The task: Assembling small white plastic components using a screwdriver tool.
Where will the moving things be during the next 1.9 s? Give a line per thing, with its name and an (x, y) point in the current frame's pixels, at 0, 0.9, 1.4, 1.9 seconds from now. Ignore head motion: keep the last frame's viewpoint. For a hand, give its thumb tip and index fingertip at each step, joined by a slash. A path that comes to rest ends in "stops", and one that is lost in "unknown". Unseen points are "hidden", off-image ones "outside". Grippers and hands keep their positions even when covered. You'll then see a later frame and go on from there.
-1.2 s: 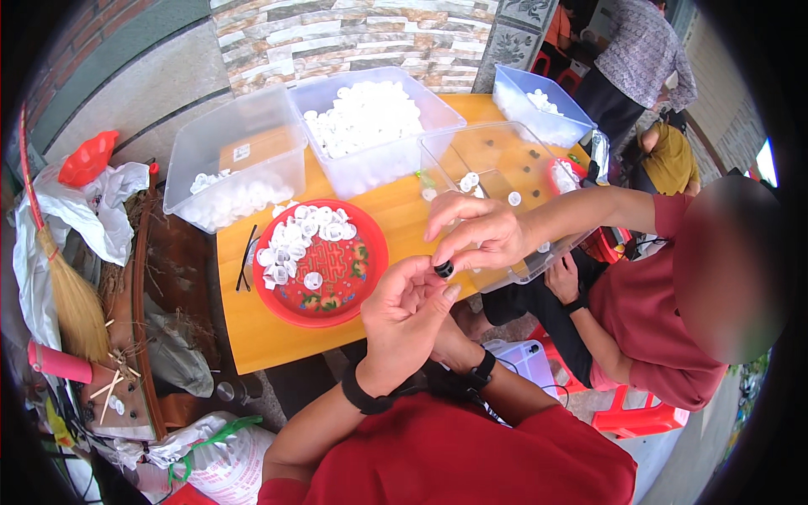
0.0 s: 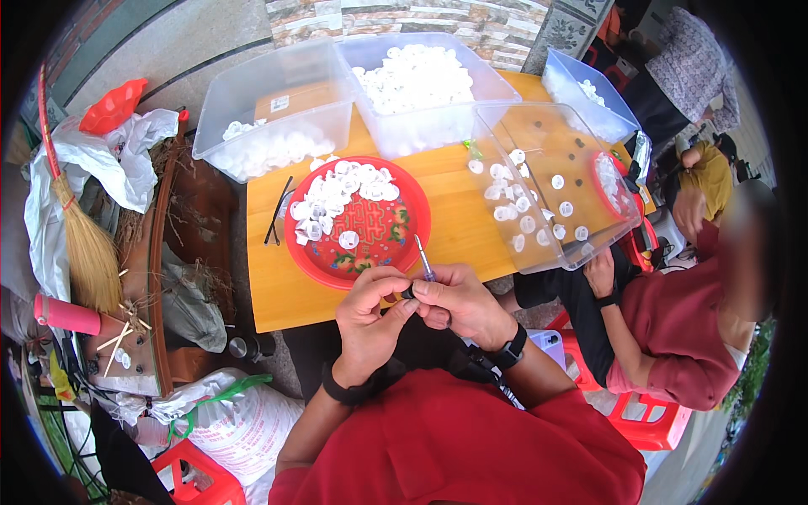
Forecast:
right hand: (419, 282)/(411, 291) (423, 276)/(417, 287) (422, 261)/(411, 284) (418, 267)/(412, 290)

